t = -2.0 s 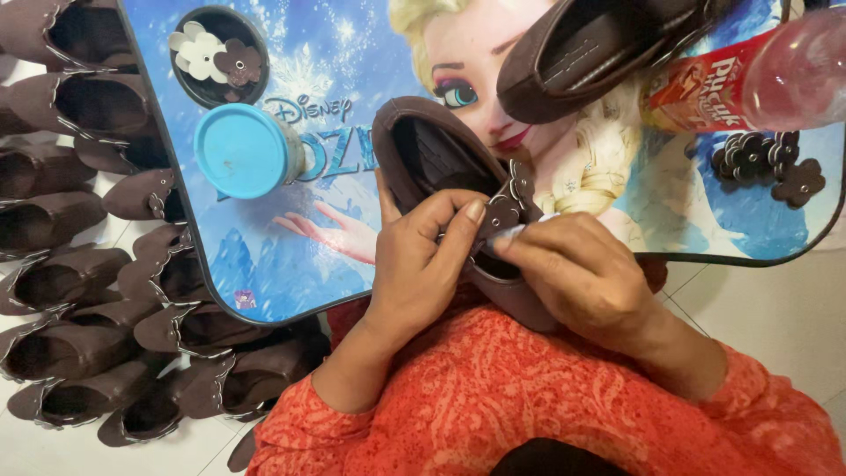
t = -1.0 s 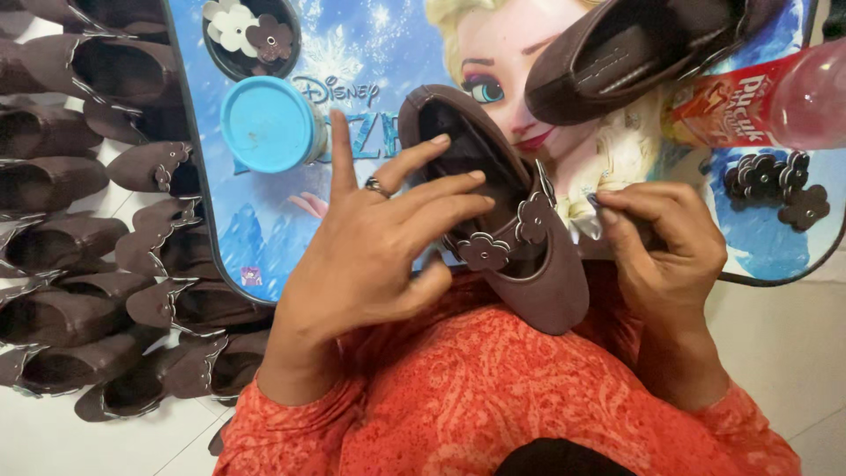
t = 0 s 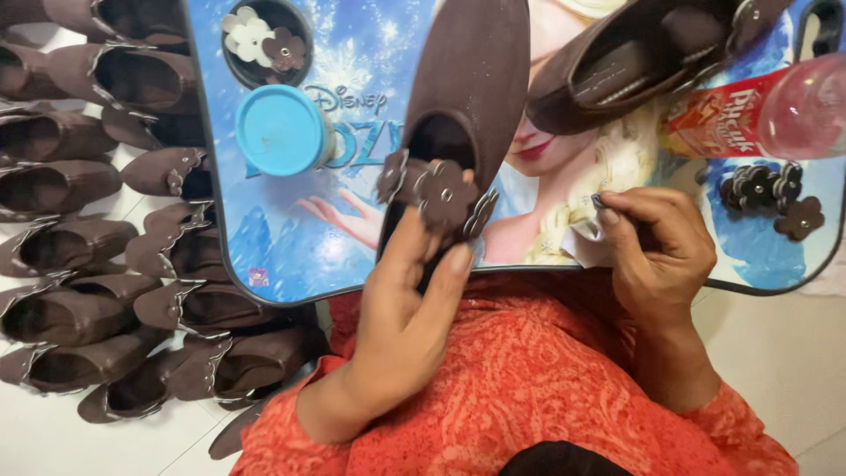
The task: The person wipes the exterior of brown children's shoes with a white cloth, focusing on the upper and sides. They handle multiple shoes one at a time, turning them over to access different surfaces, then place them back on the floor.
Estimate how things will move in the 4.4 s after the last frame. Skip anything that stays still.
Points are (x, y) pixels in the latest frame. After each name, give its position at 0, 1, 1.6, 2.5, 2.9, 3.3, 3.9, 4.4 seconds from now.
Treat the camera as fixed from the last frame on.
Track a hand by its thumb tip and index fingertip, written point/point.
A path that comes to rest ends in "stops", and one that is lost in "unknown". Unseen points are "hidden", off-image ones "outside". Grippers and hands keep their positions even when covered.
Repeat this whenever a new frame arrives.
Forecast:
brown flower-strap shoe: (456, 139) (432, 113) (420, 119) (412, 132) (403, 129) (432, 101) outside outside
small white cloth: (591, 222) (429, 142) (413, 155) (427, 243) (453, 150) (479, 195) (500, 193) (508, 185)
left hand: (467, 251)/(456, 182) (402, 154)/(434, 157) (380, 159)/(405, 165) (370, 157)/(398, 166) (355, 155)/(388, 158) (426, 178)/(406, 151) (401, 6)/outside outside
right hand: (610, 214)/(612, 207) (438, 179)/(414, 145) (435, 176)/(414, 152) (444, 268)/(414, 250) (468, 163)/(450, 145) (488, 221)/(469, 202) (523, 208)/(507, 186) (522, 211)/(507, 187)

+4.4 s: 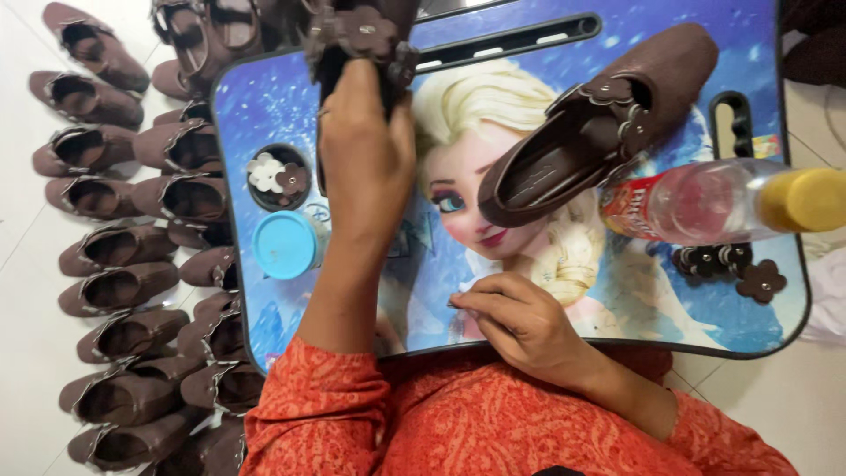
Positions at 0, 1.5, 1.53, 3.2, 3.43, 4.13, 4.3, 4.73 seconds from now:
brown flower-strap shoe: (364, 46) (415, 75) (414, 76) hidden hidden (174, 206) (122, 264) (48, 315)
brown flower-strap shoe: (598, 126) (598, 126) (598, 126) hidden hidden (176, 178) (139, 226) (51, 271)
small white cloth: (461, 294) (456, 293) (455, 294) (446, 296) (450, 292) (477, 274) (485, 270) (504, 272)
left hand: (404, 101)/(379, 79) (394, 173)/(401, 124) (389, 177)/(401, 129) unknown
right hand: (479, 315)/(459, 297) (474, 313)/(450, 295) (473, 313)/(449, 295) (460, 290)/(447, 285) (461, 284)/(450, 278) (490, 265)/(477, 253) (497, 258)/(484, 248) (514, 264)/(501, 247)

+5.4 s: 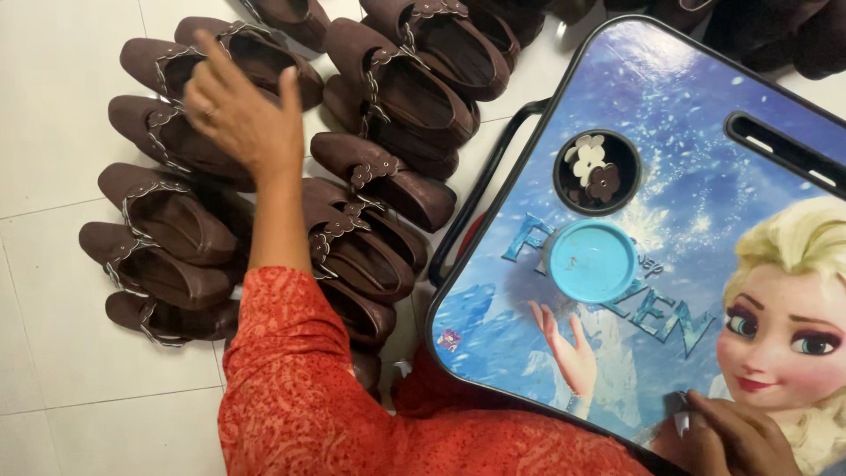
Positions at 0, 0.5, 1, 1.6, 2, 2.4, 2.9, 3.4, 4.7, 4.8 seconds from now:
brown flower-strap shoe: (447, 40) (451, 36) (452, 35) outside outside outside outside outside (765, 386) (769, 385)
brown flower-strap shoe: (399, 82) (387, 70) (390, 73) (390, 55) (734, 134) (822, 204) (736, 152) (710, 176) stops
small white cloth: (682, 418) (682, 422) (682, 422) (676, 425) (675, 445) outside outside outside outside outside
left hand: (308, 64)/(205, 20) (505, 93)/(457, 66) (480, 82)/(477, 62) outside/(423, 17) outside (799, 433)/(831, 397) (699, 265)/(773, 251) (774, 431)/outside (632, 374)/(607, 313) (639, 373)/(611, 311)
right hand: (698, 420)/(694, 392) (702, 422)/(704, 402) (702, 423)/(703, 401) (696, 428)/(697, 409) (688, 466)/(695, 448) outside outside outside outside outside

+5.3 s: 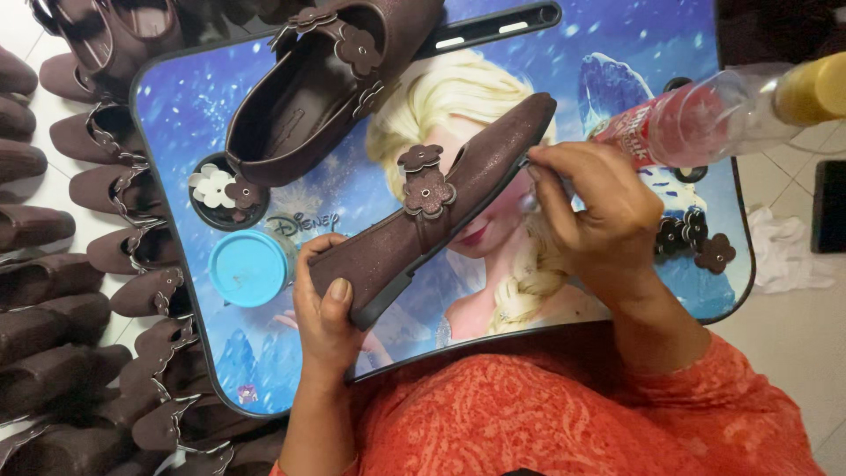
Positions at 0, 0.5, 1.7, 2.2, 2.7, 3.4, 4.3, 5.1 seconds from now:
brown flower-strap shoe: (434, 209) (432, 209) (447, 202) (447, 211) (445, 211) (380, 272) (367, 261) (363, 264)
small white cloth: (531, 161) (509, 172) (439, 251) (417, 290) (476, 237) (532, 149) (490, 162) (750, 245)
left hand: (339, 283)/(341, 241) (342, 283)/(343, 242) (357, 262)/(364, 229) (359, 266)/(364, 234) (354, 268)/(361, 237) (279, 344)/(295, 304) (253, 340)/(277, 299) (254, 336)/(272, 293)
right hand: (531, 171)/(535, 153) (519, 184)/(517, 167) (460, 250)/(443, 248) (444, 289)/(420, 288) (502, 227)/(486, 228) (547, 149)/(548, 140) (486, 202)/(478, 177) (756, 220)/(783, 206)

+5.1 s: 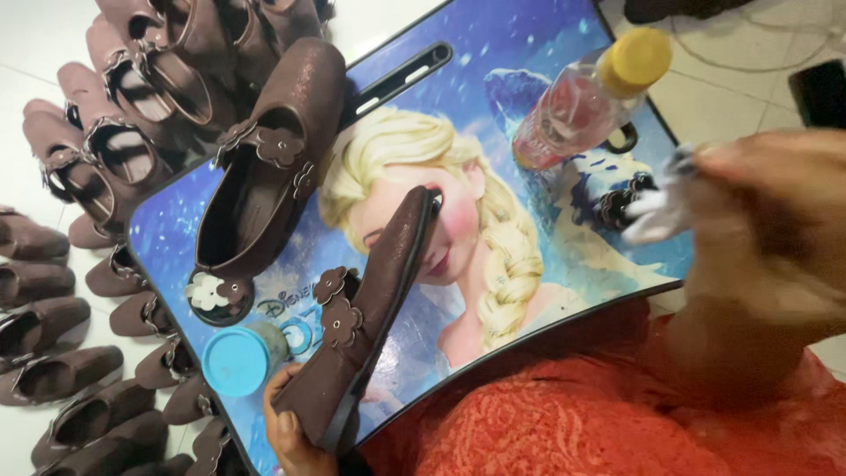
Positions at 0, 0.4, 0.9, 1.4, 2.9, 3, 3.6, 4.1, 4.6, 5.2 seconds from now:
brown flower-strap shoe: (364, 317) (365, 312) (373, 313) (417, 300) (476, 345) (473, 337) (424, 363) (440, 346) (471, 341) (452, 351)
small white cloth: (661, 205) (683, 97) (670, 70) hidden hidden (540, 226) (352, 365) (403, 335) (496, 280) (565, 304)
plastic bottle with red label and yellow cap: (582, 106) (582, 106) (581, 112) (703, 92) (529, 123) (533, 139) stops
left hand: (281, 414)/(294, 367) (290, 406)/(298, 360) (292, 410)/(302, 363) (367, 412)/(303, 368) (391, 387)/(383, 400) (393, 385)/(385, 399) (386, 381)/(358, 411) (381, 378)/(360, 381) (375, 387)/(369, 374) (364, 379)/(352, 372)
right hand: (659, 180)/(672, 161) (710, 64)/(716, 46) (641, 100)/(668, 49) (783, 59)/(745, 52) (611, 213)/(610, 187) (553, 246)/(549, 224) (383, 359)/(354, 358) (444, 335)/(407, 328) (524, 285)/(501, 276) (603, 315)/(573, 296)

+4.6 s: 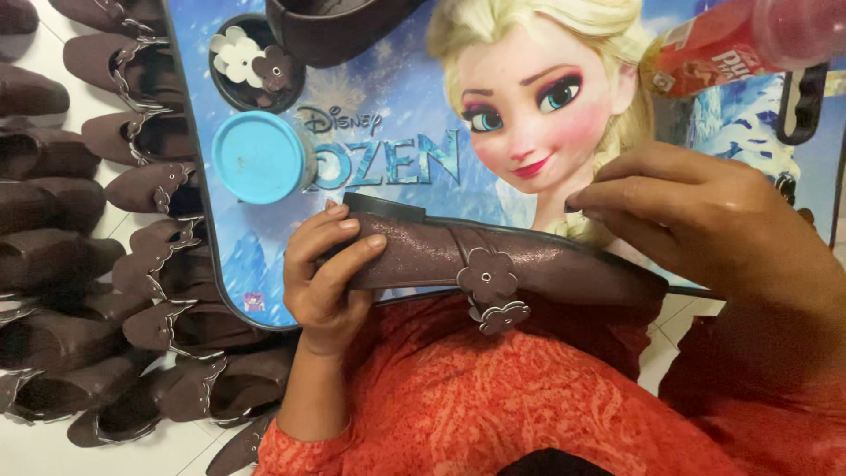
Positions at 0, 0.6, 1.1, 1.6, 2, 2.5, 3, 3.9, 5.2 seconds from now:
brown flower-strap shoe: (496, 258) (460, 260) (448, 266) (441, 250) (454, 252) (508, 237) (516, 179) (542, 135) (501, 138)
small white cloth: (572, 205) (631, 262) (632, 286) (639, 276) (641, 284) (693, 249) (641, 261) (539, 285) (537, 211)
left hand: (367, 260)/(377, 241) (357, 246)/(354, 231) (347, 241)/(337, 230) (343, 229)/(338, 220) (345, 231)/(346, 214) (361, 247)/(372, 205) (358, 262)/(375, 221) (518, 285)/(487, 183) (461, 261)/(433, 173)
right hand: (600, 223)/(583, 203) (663, 290)/(650, 258) (634, 294)/(643, 291) (648, 279)/(660, 274) (647, 290)/(657, 279) (700, 261)/(702, 254) (611, 225)/(616, 222) (552, 261)/(552, 250) (550, 216)/(552, 209)

